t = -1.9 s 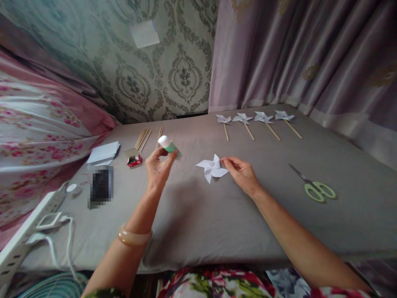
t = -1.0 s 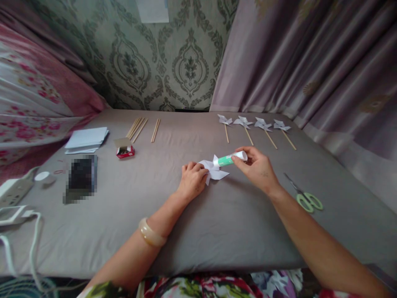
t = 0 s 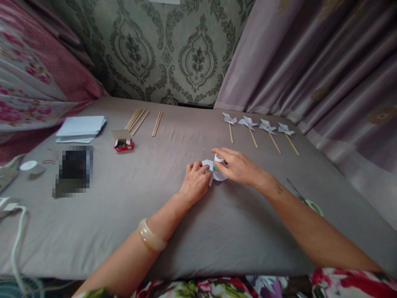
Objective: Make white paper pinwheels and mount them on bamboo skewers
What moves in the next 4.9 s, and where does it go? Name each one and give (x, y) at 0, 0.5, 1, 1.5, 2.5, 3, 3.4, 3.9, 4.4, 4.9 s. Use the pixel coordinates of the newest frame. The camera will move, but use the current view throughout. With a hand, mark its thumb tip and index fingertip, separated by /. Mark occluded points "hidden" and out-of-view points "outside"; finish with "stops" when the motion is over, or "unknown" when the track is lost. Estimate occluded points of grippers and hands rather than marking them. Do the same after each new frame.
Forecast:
green and white glue stick: (217, 163) (215, 163) (233, 150) (221, 152) (143, 141) stops
left hand: (209, 177)/(212, 177) (208, 177)/(211, 177) (208, 177)/(212, 177) (217, 168)/(213, 159) (149, 145)/(145, 146) unknown
right hand: (216, 163)/(209, 153) (213, 162)/(206, 155) (234, 146)/(233, 140) (230, 154)/(229, 159) (226, 172)/(223, 173) (218, 182)/(216, 178) (217, 181)/(216, 180) (218, 180)/(216, 182) (218, 178)/(216, 181) (219, 174)/(217, 174)

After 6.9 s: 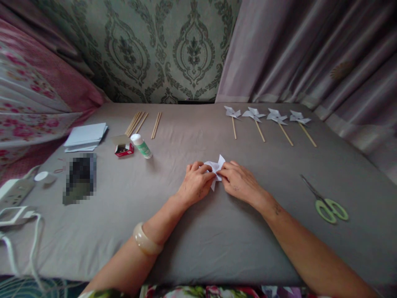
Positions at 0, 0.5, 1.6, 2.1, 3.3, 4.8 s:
left hand: (214, 178)/(216, 177) (197, 163)/(200, 162) (189, 163)/(193, 162) (190, 167)/(193, 166) (111, 151)/(111, 146) (122, 155)/(126, 153)
right hand: (222, 176)/(216, 178) (223, 176)/(219, 180) (234, 165)/(226, 165) (234, 168)/(232, 168) stops

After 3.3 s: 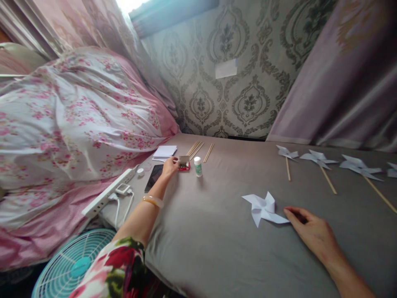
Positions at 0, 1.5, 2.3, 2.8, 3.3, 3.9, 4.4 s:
left hand: (178, 163)/(178, 160) (183, 167)/(185, 167) (183, 168)/(184, 168) (186, 165)/(185, 166) (192, 173)/(192, 175) (273, 202)/(264, 202) (275, 203)/(270, 205)
right hand: (286, 211)/(284, 211) (285, 211)/(283, 211) (285, 210)/(283, 211) (287, 209)/(283, 208) (269, 217)/(270, 215) (275, 223)/(272, 224) (290, 216)/(286, 213)

